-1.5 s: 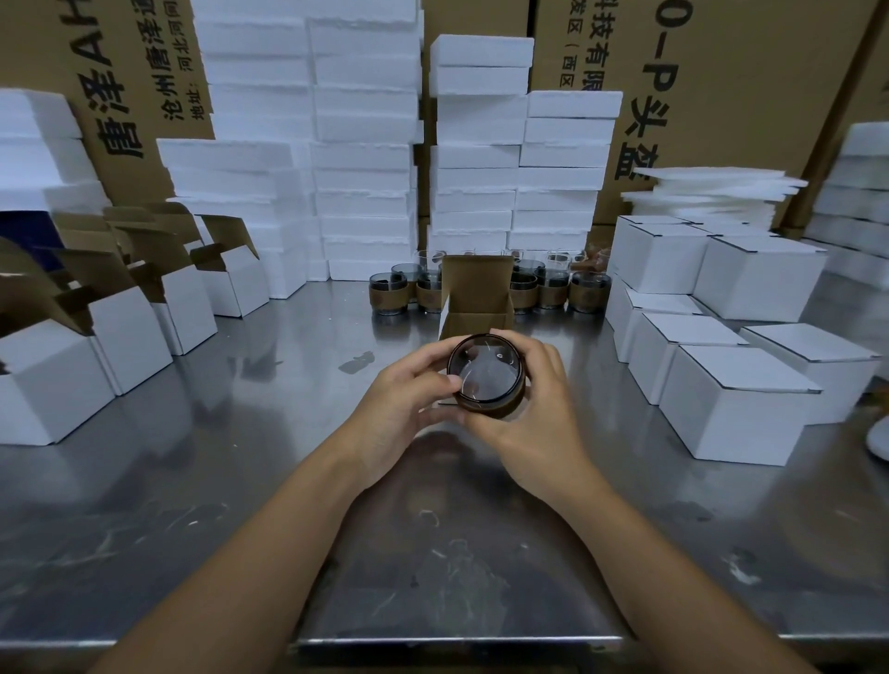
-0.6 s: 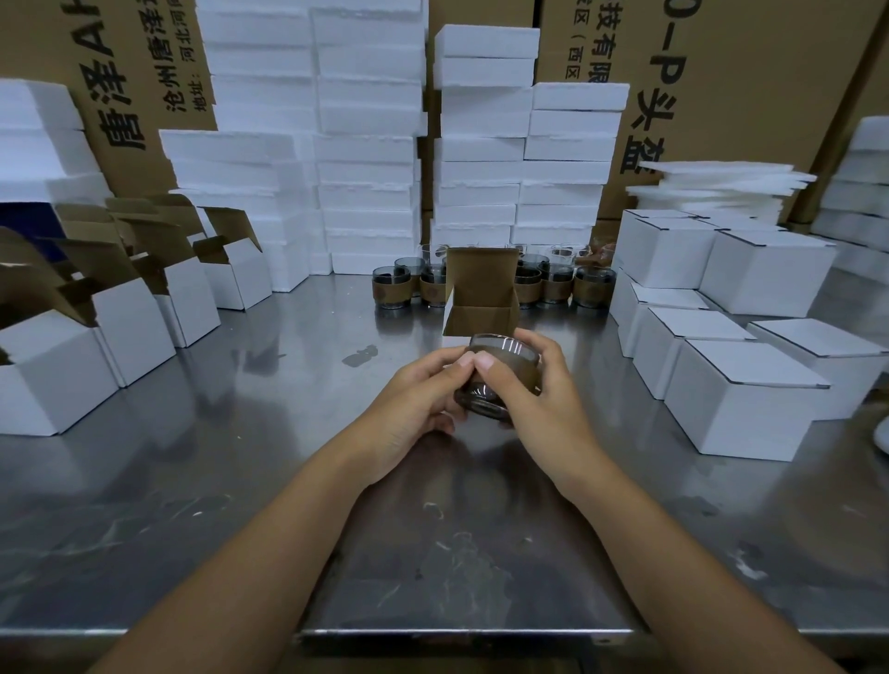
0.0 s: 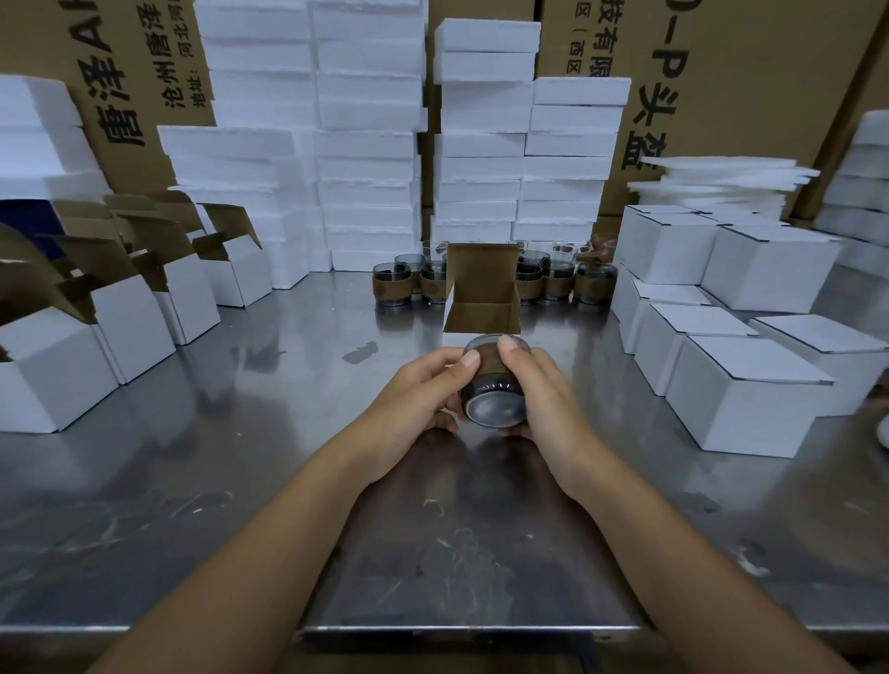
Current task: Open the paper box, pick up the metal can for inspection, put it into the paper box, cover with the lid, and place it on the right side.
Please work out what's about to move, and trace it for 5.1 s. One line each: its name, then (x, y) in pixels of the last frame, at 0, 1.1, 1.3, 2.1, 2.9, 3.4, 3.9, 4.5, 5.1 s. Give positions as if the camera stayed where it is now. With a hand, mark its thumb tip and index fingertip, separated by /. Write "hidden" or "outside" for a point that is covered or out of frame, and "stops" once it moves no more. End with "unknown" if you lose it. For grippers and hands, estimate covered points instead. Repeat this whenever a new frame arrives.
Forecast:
glass cup with brown sleeve: (495, 382) (515, 341) (515, 334) (535, 324) (504, 362) (504, 362) (504, 362) (504, 362) hidden
small white paper box: (481, 314) (481, 314) (471, 335) (515, 395) (499, 380) (518, 383) (502, 389) (498, 398) (499, 401)
left hand: (484, 351)/(497, 364) (466, 365)/(469, 313) (461, 357)/(460, 323) (499, 373)/(493, 374) (502, 376)/(487, 369) (479, 341)/(469, 310) (460, 349)/(469, 326) (466, 357)/(477, 314) (448, 323)/(476, 341)
right hand: (495, 338)/(487, 349) (471, 363)/(531, 304) (472, 353)/(536, 294) (497, 336)/(552, 287) (494, 348)/(492, 385) (558, 320)/(535, 321) (531, 326)/(517, 314) (517, 342)/(522, 311) (535, 307)/(506, 344)

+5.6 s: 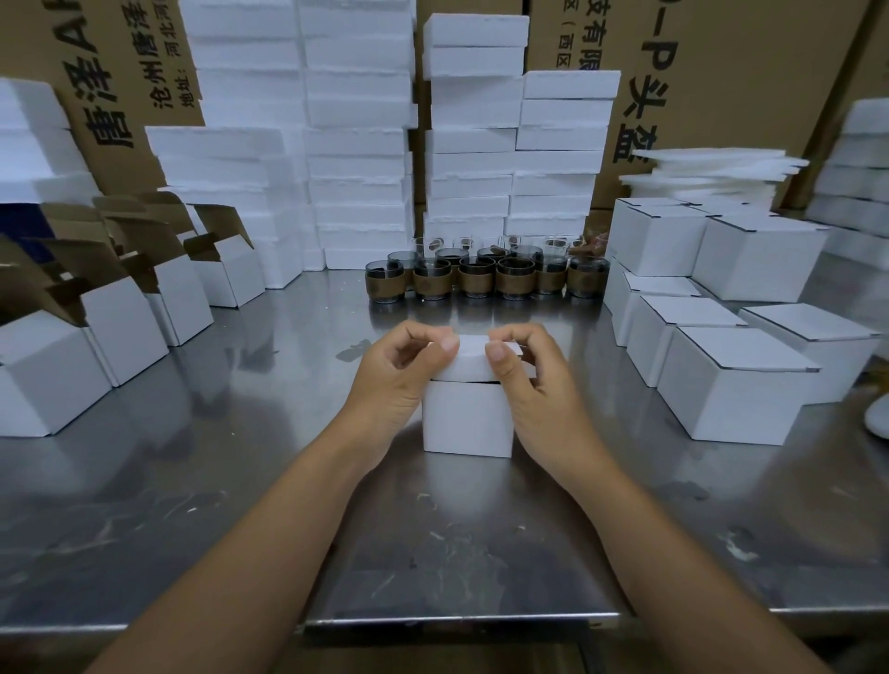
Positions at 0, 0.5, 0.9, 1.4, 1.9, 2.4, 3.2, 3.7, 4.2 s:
small white paper box: (471, 399) (470, 394) (467, 387) (465, 367) (636, 218) (682, 241) (690, 255) stops
left hand: (454, 340)/(452, 347) (458, 362)/(450, 318) (448, 350)/(440, 313) (405, 314)/(437, 311) (418, 321)/(430, 320) (432, 334)/(437, 321) (448, 333)/(443, 327) (413, 352)/(424, 340) (220, 322)/(209, 302)
right hand: (488, 342)/(483, 340) (487, 358)/(479, 343) (458, 364)/(481, 337) (428, 378)/(470, 316) (598, 220)/(643, 176) (652, 248)/(703, 204) (531, 243)/(531, 220) (498, 366)/(491, 371) (500, 371)/(491, 377)

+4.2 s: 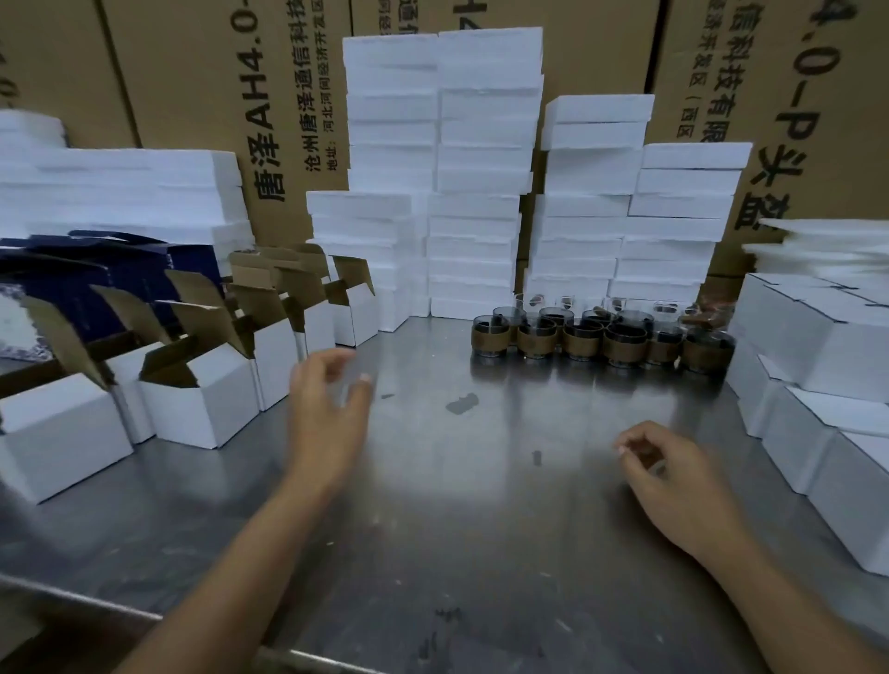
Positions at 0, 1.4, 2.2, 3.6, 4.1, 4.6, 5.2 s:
small white paper box: (199, 392) (543, 383) (574, 401) (587, 386) (613, 383) stops
glass cup with brown sleeve: (626, 346) (626, 346) (626, 346) (672, 355) (601, 429) (590, 422) (612, 414)
left hand: (364, 372)/(359, 354) (570, 410)/(553, 385) (554, 409)/(550, 390) (556, 405)/(547, 380) (568, 414)/(580, 418) (564, 415)/(582, 424) (560, 410)/(585, 418)
right hand: (619, 450)/(612, 457) (613, 447)/(605, 428) (619, 379)/(613, 362) (648, 340)/(715, 326) (592, 412)/(604, 401) (606, 407)/(598, 401) (647, 392)/(602, 399)

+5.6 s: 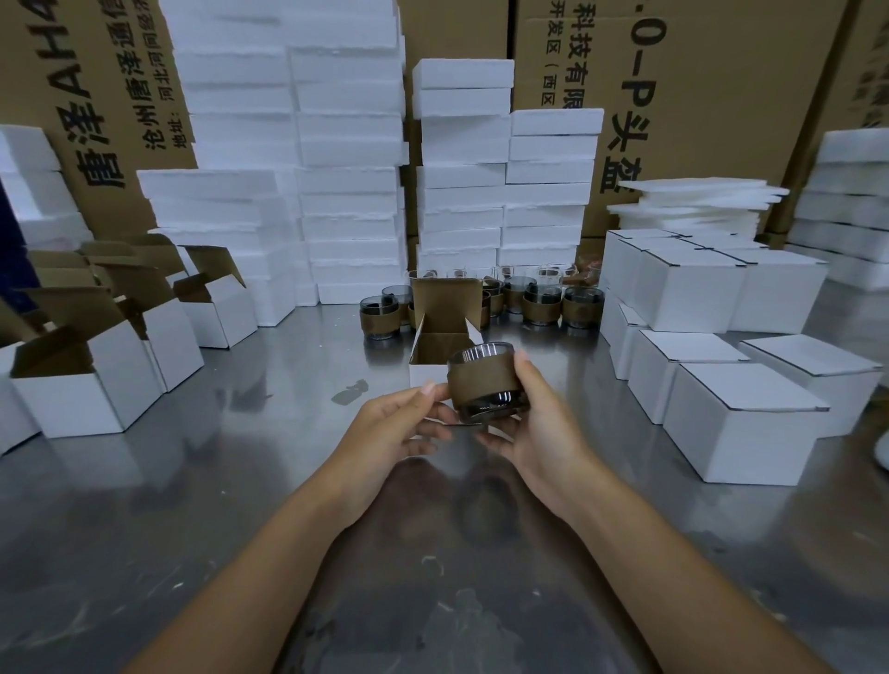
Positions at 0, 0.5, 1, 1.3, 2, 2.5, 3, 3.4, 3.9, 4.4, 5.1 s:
small white paper box: (442, 356) (442, 356) (442, 356) (442, 356) (442, 356) (442, 356) (442, 356) (442, 356) (442, 356) (437, 368) (469, 416)
glass cup with brown sleeve: (486, 381) (475, 391) (460, 394) (454, 387) (462, 392) (467, 395) (473, 391) (461, 384) (470, 390) (484, 373) (480, 361)
left hand: (434, 385)/(466, 390) (436, 385)/(467, 385) (433, 380)/(459, 369) (445, 402)/(440, 355) (429, 379)/(453, 363) (440, 383)/(455, 375) (449, 397)/(455, 366) (440, 397)/(442, 353) (442, 397)/(445, 351) (449, 401)/(430, 344) (453, 394)/(450, 383)
right hand: (510, 353)/(475, 367) (456, 385)/(480, 351) (426, 424)/(473, 360) (428, 427)/(468, 360) (456, 378)/(468, 359) (485, 352)/(449, 381) (489, 354)/(466, 370) (471, 373)/(472, 347) (450, 397)/(474, 352) (462, 375)/(498, 342) (460, 366)/(491, 321)

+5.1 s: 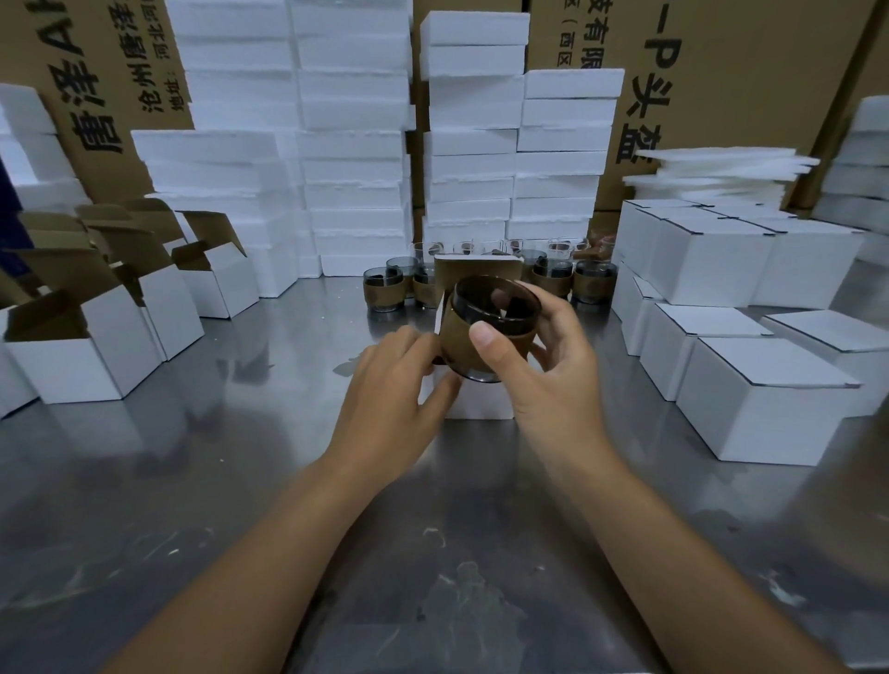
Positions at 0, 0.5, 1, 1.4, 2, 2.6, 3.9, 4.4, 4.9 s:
small white paper box: (475, 381) (475, 389) (483, 396) (480, 393) (482, 392) (484, 394) (475, 398) (472, 395) (456, 391)
glass cup with brown sleeve: (488, 328) (498, 320) (497, 324) (486, 347) (485, 364) (485, 364) hidden hidden hidden
left hand: (458, 365)/(456, 353) (469, 373)/(457, 370) (473, 377)/(466, 375) (474, 375)/(462, 377) (453, 344)/(461, 312) (445, 345)/(466, 358) (446, 358)/(461, 337) (447, 363)/(440, 311) (424, 359)/(400, 310)
right hand: (466, 332)/(500, 286) (473, 326)/(513, 275) (468, 346)/(513, 263) (471, 361)/(477, 358) (522, 318)/(512, 299) (511, 345)/(517, 294) (486, 339)/(488, 341) (507, 351)/(487, 335) (453, 374)/(487, 332)

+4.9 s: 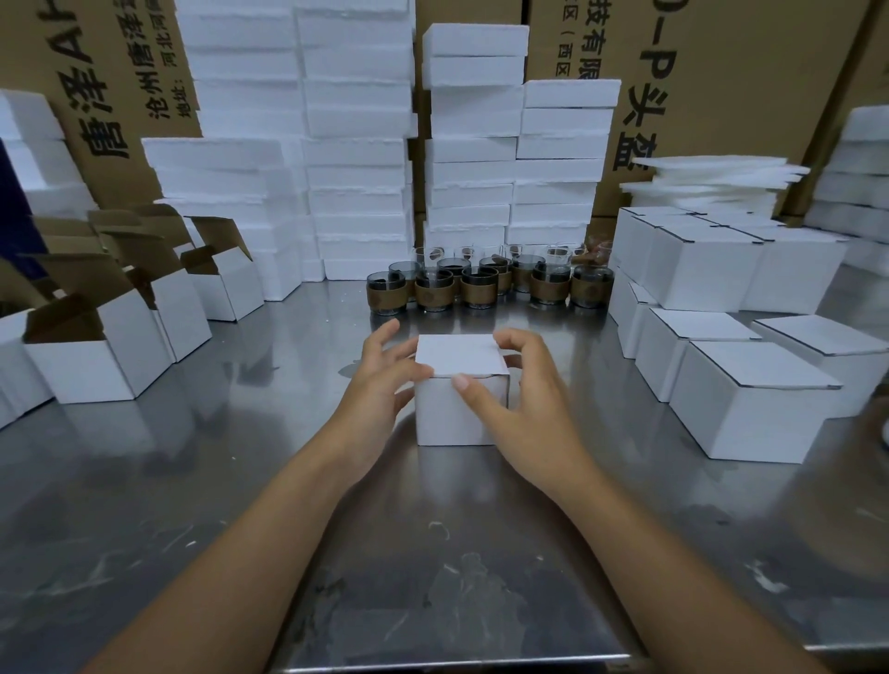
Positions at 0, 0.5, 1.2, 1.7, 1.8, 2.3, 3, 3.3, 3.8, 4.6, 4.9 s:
small white paper box: (460, 391) (467, 381) (767, 249) (879, 298) (868, 303) (823, 293) (780, 276) stops
small white paper box: (97, 345) (97, 345) (97, 345) (97, 345) (97, 345) (97, 345) (97, 345) (97, 345) (56, 328) (145, 317) (318, 291)
left hand: (428, 361)/(405, 314) (432, 358)/(418, 324) (413, 348)/(430, 339) (422, 355)/(438, 344) (423, 356)/(440, 344) (428, 358)/(443, 344) (427, 359)/(441, 346) (404, 360)/(411, 347) (154, 314)/(114, 290) (207, 327)/(190, 312) (370, 319)/(359, 309)
right hand: (457, 375)/(488, 335) (427, 400)/(480, 344) (718, 267)/(791, 183) (845, 308)/outside (838, 307)/outside (788, 291)/(873, 245) (550, 337)/(565, 287) (505, 391)/(492, 382) (498, 391)/(486, 382) (493, 390)/(488, 365) (495, 391)/(491, 367)

